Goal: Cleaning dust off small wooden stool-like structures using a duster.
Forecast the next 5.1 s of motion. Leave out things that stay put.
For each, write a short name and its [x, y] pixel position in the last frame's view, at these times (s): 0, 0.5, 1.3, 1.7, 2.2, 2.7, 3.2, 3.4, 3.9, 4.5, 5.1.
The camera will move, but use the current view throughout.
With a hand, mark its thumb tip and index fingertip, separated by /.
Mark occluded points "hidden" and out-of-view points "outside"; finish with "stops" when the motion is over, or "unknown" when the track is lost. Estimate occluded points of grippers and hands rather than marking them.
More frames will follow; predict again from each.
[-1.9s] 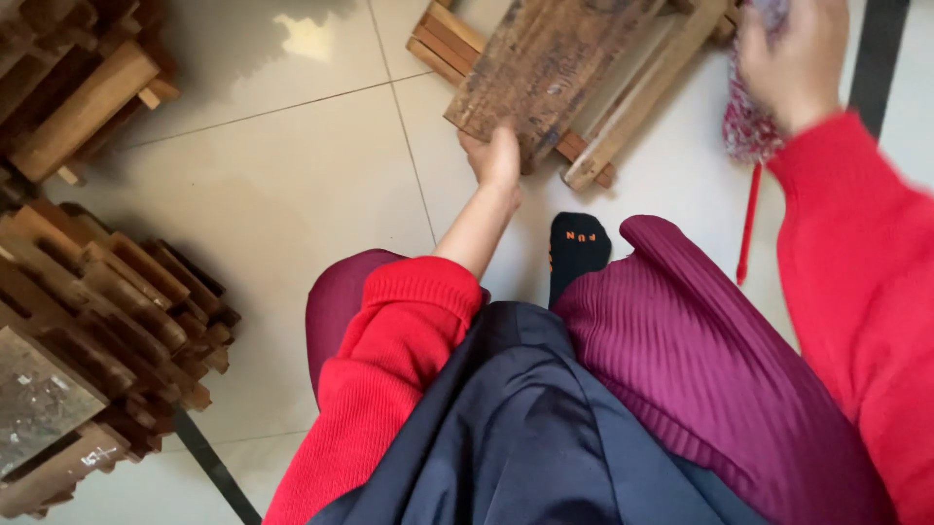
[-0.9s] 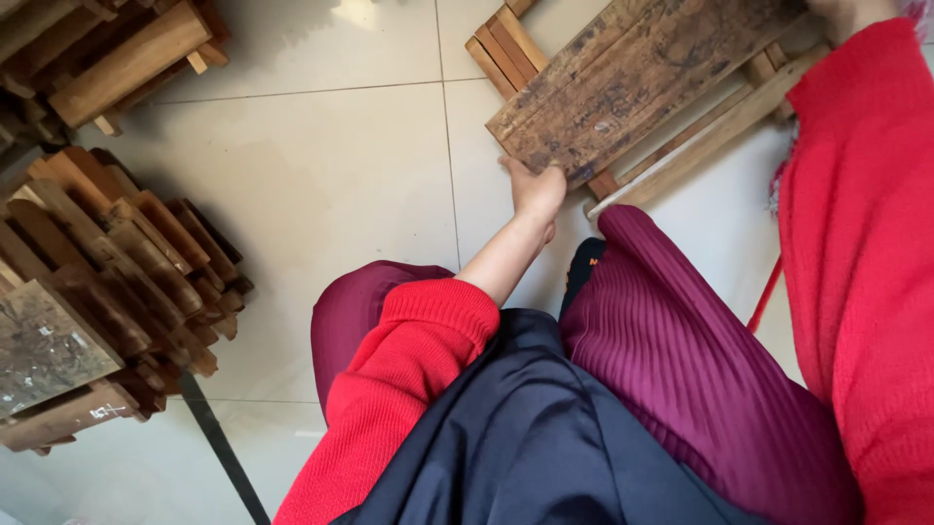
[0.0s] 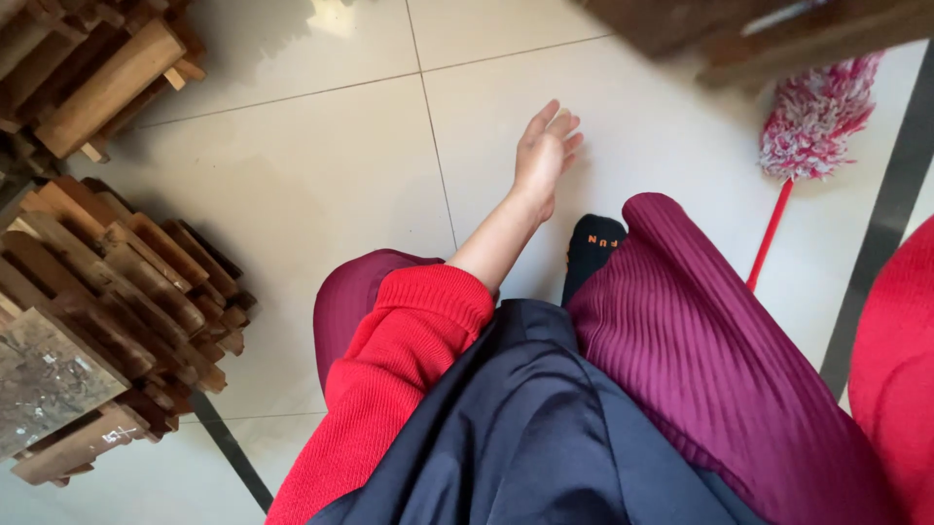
pink and white fluffy duster with red handle: [817, 117] [817, 117] [817, 117] [800, 101] [815, 118] [776, 98] [563, 116] [742, 94] [693, 94] [595, 87] [552, 114]
small wooden stool with dark scribbles: hidden hidden [577, 108] [546, 100] [554, 90] [573, 90] [588, 49] [573, 86] [560, 93] [532, 116] [594, 47]
left hand: [567, 118]/[554, 104] [589, 99]/[565, 37] [481, 108]/[499, 91] [419, 117]/[421, 111] [422, 128]/[430, 115] [476, 131]/[469, 112] [472, 127]/[472, 108] [477, 130]/[468, 108] [482, 129]/[476, 108] [482, 125]/[475, 107] [481, 125]/[482, 115]

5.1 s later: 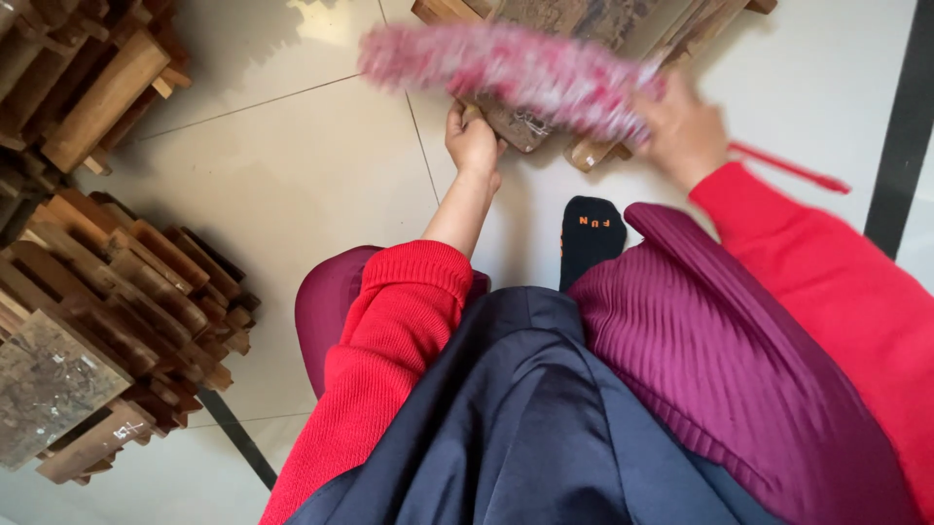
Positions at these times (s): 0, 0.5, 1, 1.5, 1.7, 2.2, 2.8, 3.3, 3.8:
pink and white fluffy duster with red handle: [533, 76] [552, 53] [725, 29] [575, 58] [747, 38] [745, 103] stops
small wooden stool with dark scribbles: [584, 20] [516, 105] [564, 65] [523, 95] [568, 61] [565, 61] [578, 51] [574, 50] [564, 44]
left hand: [474, 108]/[474, 99] [488, 109]/[471, 98] [436, 109]/[463, 102] [435, 102]/[467, 91] [495, 105]/[495, 100] [491, 108]/[492, 108] [482, 115]/[486, 119] [455, 103]/[457, 110] [426, 86]/[430, 91]
right hand: [648, 138]/[634, 91] [645, 130]/[636, 87] [739, 65]/[739, 32] [662, 133]/[657, 93] [764, 75]/[774, 35] [776, 118]/[862, 67] outside [685, 30]/[710, 24] [675, 40]/[698, 42]

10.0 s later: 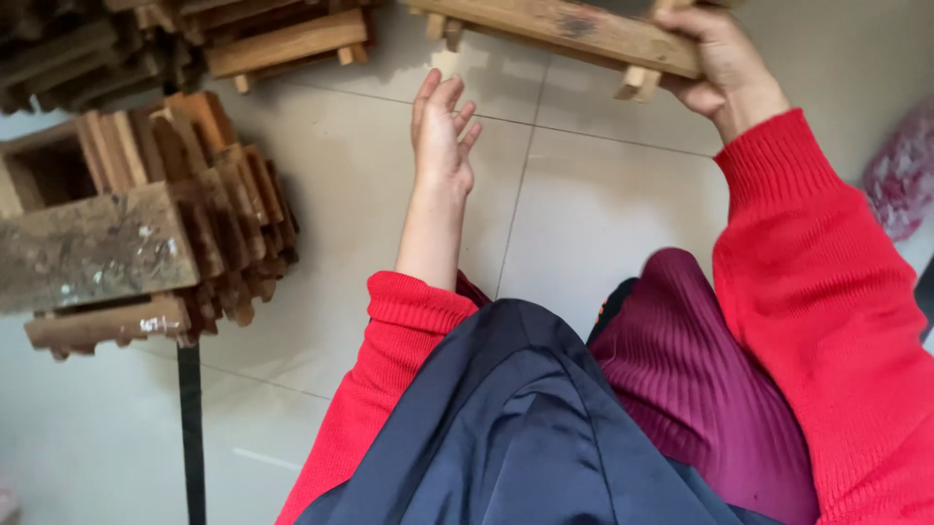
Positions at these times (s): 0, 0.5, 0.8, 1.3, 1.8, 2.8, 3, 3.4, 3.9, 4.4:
pink and white fluffy duster with red handle: [902, 175] [902, 175] [902, 175] [902, 175] [902, 175] [902, 175] [902, 175] outside outside [673, 243]
small wooden stool with white doodles: [569, 26] [657, 101] [726, 150] [729, 179] [735, 180] [740, 191] [740, 191] [725, 181] [705, 186] [722, 184]
left hand: [454, 80]/[437, 68] [462, 59]/[442, 56] [595, 100]/[574, 92] [607, 151]/[597, 155] [616, 159]/[605, 163] [632, 185]/[614, 187] [631, 183]/[615, 186] [611, 177]/[599, 172] [604, 183]/[578, 164] [578, 149]/[571, 149]
right hand: outside/[666, 3] [757, 175]/[741, 149] [786, 250]/[778, 235] [786, 255]/[789, 250] [798, 239]/[798, 233] [811, 225]/[827, 218] [808, 226]/[828, 221] [814, 302]/[911, 305] [829, 275]/[888, 242] [675, 280]/[661, 238]

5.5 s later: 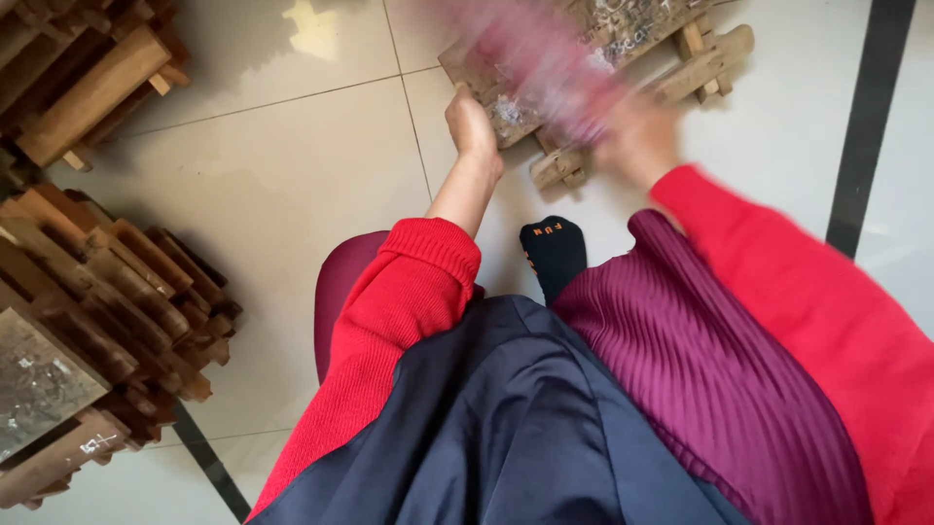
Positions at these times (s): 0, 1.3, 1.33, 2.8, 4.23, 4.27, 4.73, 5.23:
pink and white fluffy duster with red handle: [533, 61] [491, 75] [478, 102] outside stops
small wooden stool with white doodles: [620, 36] [607, 33] [593, 38] [588, 55] [605, 22] [611, 17] [699, 13] outside
left hand: [464, 84]/[482, 85] [443, 80]/[465, 80] [437, 83]/[461, 80] [459, 82]/[474, 82] [498, 71]/[429, 87] [497, 71]/[430, 87] [548, 71]/[489, 80] [591, 27]/outside
right hand: [610, 136]/[589, 101] [597, 143]/[582, 109] [584, 154]/[560, 121] [740, 29]/outside outside outside outside outside

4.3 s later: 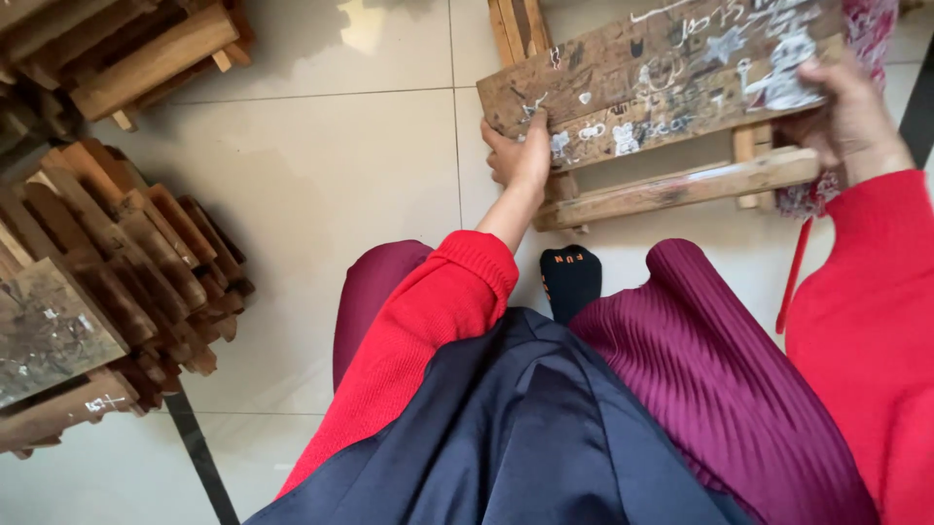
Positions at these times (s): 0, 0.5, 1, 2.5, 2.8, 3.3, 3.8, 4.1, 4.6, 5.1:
pink and white fluffy duster with red handle: [868, 44] [868, 44] [868, 44] [823, 117] [796, 107] [699, 100] [568, 109] [574, 112] [685, 118] [527, 128]
small wooden stool with white doodles: [660, 85] [741, 95] [778, 77] [601, 112] [604, 113] [598, 112] [626, 106] [636, 103] [591, 124] [628, 113]
left hand: [545, 116]/[477, 118] [593, 124]/[533, 121] [652, 105]/[650, 65] [510, 132]/[483, 131] [510, 134]/[471, 134] [505, 139]/[471, 134] [483, 134]/[467, 137] [490, 132]/[472, 132] [460, 135]/[489, 126] [451, 133]/[473, 126]
right hand: [801, 73]/[802, 52] [904, 66]/[889, 68] [837, 102]/[842, 103] [795, 170]/[843, 133] [796, 151]/[833, 95] [708, 154]/[720, 106] [613, 209]/[602, 157] [616, 208]/[608, 158] [704, 184]/[713, 136] [629, 223]/[620, 177]

